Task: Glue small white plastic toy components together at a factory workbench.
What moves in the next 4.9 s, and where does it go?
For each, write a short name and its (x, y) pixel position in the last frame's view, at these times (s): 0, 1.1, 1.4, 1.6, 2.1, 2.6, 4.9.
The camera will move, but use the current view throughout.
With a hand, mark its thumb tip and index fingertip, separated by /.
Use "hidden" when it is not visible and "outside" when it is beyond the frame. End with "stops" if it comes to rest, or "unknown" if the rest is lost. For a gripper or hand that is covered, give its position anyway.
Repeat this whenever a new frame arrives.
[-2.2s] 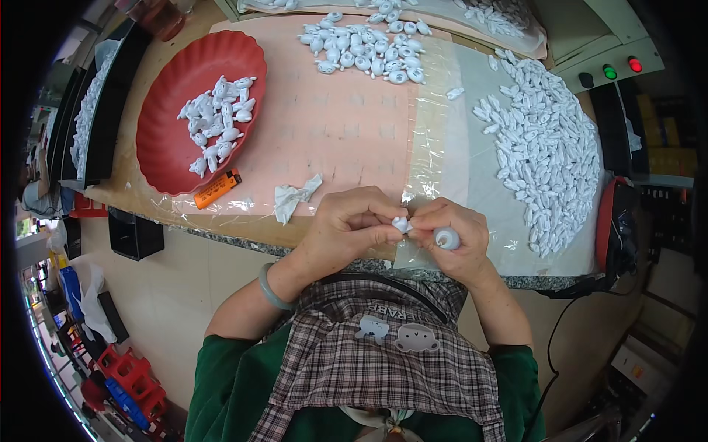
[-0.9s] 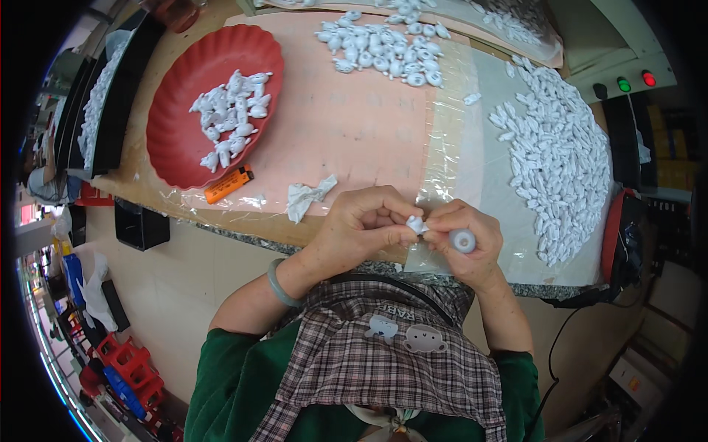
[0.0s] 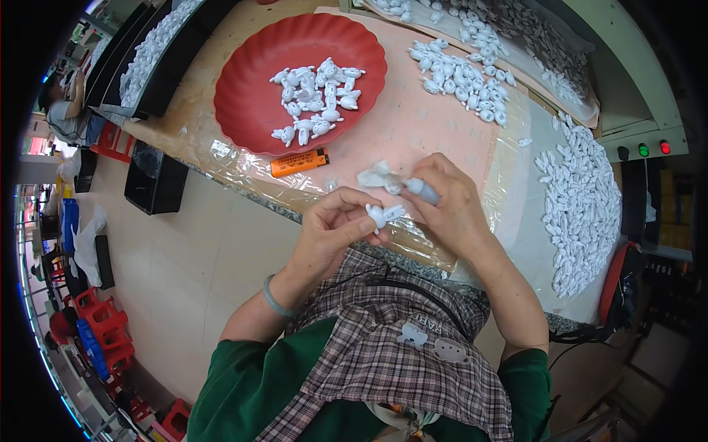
translucent glue bottle with needle tip: (421, 190) (472, 189) (468, 202) (476, 225) (495, 244) (497, 244) (534, 254)
crumpled white tissue: (379, 177) (427, 163) (390, 169) stops
white plastic toy with attached piece: (383, 214) (415, 208) (342, 127) hidden hidden hidden hidden
left hand: (369, 222)/(377, 204) (404, 220)/(408, 198) (335, 146)/(333, 122) (329, 107)/(335, 78) (482, 120)/(491, 110) (486, 134)/(495, 129) unknown
right hand: (412, 193)/(413, 183) (440, 191)/(446, 192) (441, 203)/(442, 183) (452, 225)/(452, 213) (472, 239)/(471, 230) (473, 238)/(474, 230) (542, 263)/(550, 228)

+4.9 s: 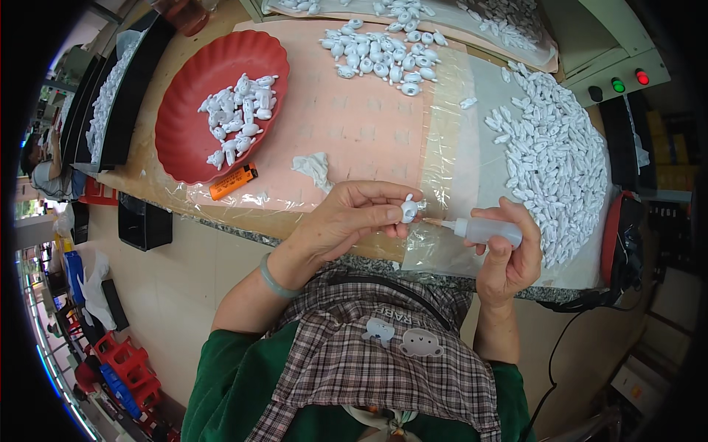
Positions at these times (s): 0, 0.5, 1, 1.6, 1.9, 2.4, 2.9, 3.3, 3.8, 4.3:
translucent glue bottle with needle tip: (487, 231) (484, 232) (481, 232) (475, 242) (471, 246) (481, 238) (511, 162) (476, 106) (482, 193) (460, 226)
small elongated white plastic piece: (468, 103) (468, 103) (468, 103) (468, 103) (468, 103) (468, 103) (468, 103) (457, 137) (436, 197) (423, 219)
right hand: (497, 241)/(505, 196) (493, 241)/(499, 198) (490, 242)/(497, 199) (475, 260)/(495, 217) (464, 266)/(489, 224) (479, 255)/(500, 215) (494, 165)/(505, 142) (467, 108)/(479, 96) (445, 194)/(445, 187) (426, 220)/(430, 215)

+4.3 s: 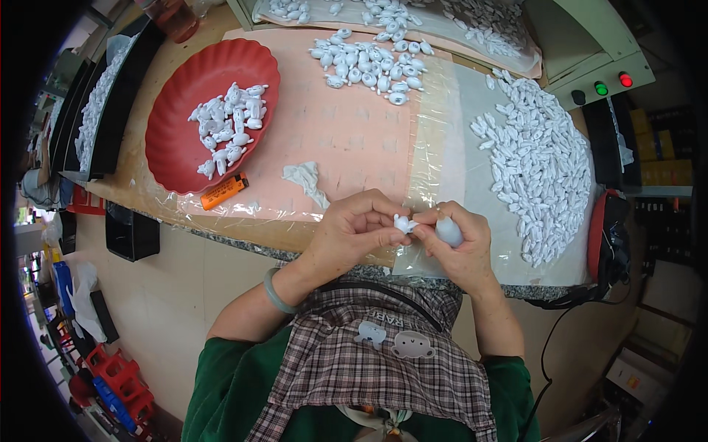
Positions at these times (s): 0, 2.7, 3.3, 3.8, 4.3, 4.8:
translucent glue bottle with needle tip: (448, 230) (452, 233) (410, 210) (359, 164) (374, 206) (370, 206)
crumpled white tissue: (304, 179) (304, 179) (304, 179) (309, 173) (306, 202) (313, 206)
rounded white plastic toy part: (402, 223) (370, 198) (279, 184) (284, 206) (331, 210) (346, 217)
small elongated white plastic piece: (413, 224) (380, 191) (266, 172) (266, 195) (283, 197) (300, 198)
left hand: (400, 236)/(404, 212) (356, 188)/(379, 182) (264, 188)/(277, 159) (266, 205)/(284, 186) (311, 206)/(329, 197) (332, 212)/(342, 201)
right hand: (415, 226)/(419, 220) (422, 227)/(427, 209) (384, 207)/(387, 193) (337, 176)/(337, 168) (340, 208)/(337, 197) (351, 215)/(346, 198)

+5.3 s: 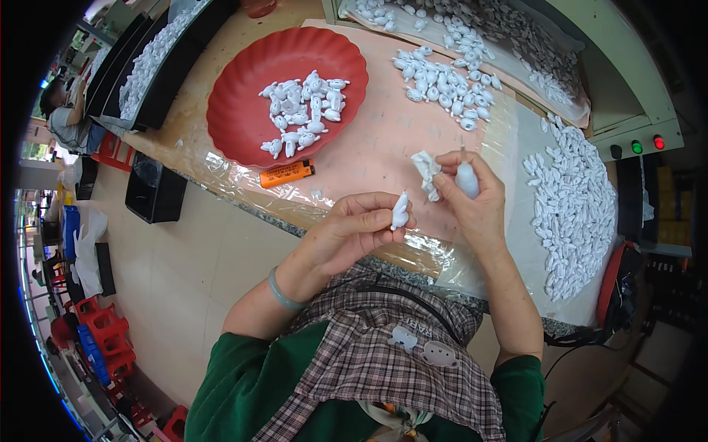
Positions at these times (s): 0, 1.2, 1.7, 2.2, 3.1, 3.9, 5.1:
translucent glue bottle with needle tip: (467, 179) (485, 249) (508, 240) (523, 240) (518, 261) (514, 261) (507, 273)
crumpled white tissue: (426, 172) (395, 181) stops
rounded white plastic toy part: (468, 124) (480, 113) (464, 190) (450, 212) (450, 233) (450, 237) (447, 231)
left hand: (385, 211)/(405, 204) (461, 128)/(473, 119) (462, 201)/(474, 180) (453, 223)/(465, 203) (441, 234)/(454, 222) (441, 236)/(455, 227) (443, 234)/(448, 227)
right hand: (436, 176)/(439, 166) (463, 245)/(462, 238) (506, 241)/(511, 223) (523, 241)/(528, 220) (524, 270)/(537, 232) (518, 272)/(530, 235) (494, 291)/(521, 256)

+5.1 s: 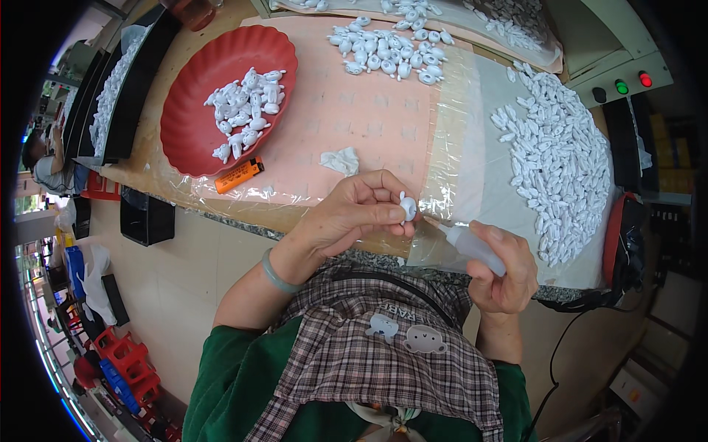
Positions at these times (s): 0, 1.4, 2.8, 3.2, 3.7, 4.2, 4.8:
translucent glue bottle with needle tip: (475, 248) (528, 115) (462, 230) (461, 246) stops
rounded white plastic toy part: (407, 207) (405, 209) (413, 212) (412, 227) stops
small elongated white plastic piece: hidden hidden (426, 213) (424, 227) stops
left hand: (400, 211)/(407, 202) (397, 211)/(406, 199) (408, 222)/(418, 199) (407, 235)/(418, 210) (406, 238)/(416, 216) (404, 237)/(416, 215) (402, 233)/(415, 212)
right hand: (461, 270)/(491, 225) (515, 114)/(516, 106) (428, 218)/(435, 209) (426, 233)/(433, 222) (422, 235)/(432, 227) stops

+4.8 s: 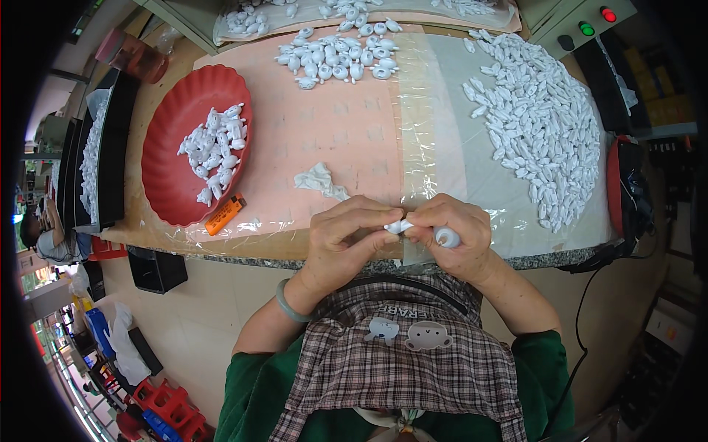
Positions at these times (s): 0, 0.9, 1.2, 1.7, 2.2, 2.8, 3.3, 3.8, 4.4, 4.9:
translucent glue bottle with needle tip: (447, 236) (446, 235) (446, 234) (389, 176) (408, 190) (444, 202) (462, 197) (444, 188) (445, 203) (454, 196)
rounded white plastic toy part: (394, 228) (394, 225) (391, 222) (314, 224) hidden hidden hidden hidden hidden hidden
small elongated white plastic piece: (406, 224) (406, 222) (404, 220) (329, 217) hidden hidden hidden hidden hidden hidden
rounded white plastic toy part: hidden hidden hidden hidden hidden hidden (375, 85) (376, 184) (410, 190) (391, 193)
left hand: (391, 235)/(398, 212) (391, 233)/(398, 210) (390, 231)/(396, 209) (319, 234)/(311, 207) (191, 185)/(177, 158) (359, 78)/(356, 66) (363, 99)/(375, 75) (370, 177)/(392, 158) (404, 192)/(416, 170) (380, 194)/(396, 169)
right hand: (407, 229)/(416, 220) (407, 226)/(414, 218) (404, 225)/(412, 213) (361, 180)/(355, 164) (383, 195)/(380, 177) (419, 201)/(415, 190) (431, 201)/(429, 191) (432, 196)/(435, 170) (419, 198)/(423, 181) (443, 203)/(448, 177)

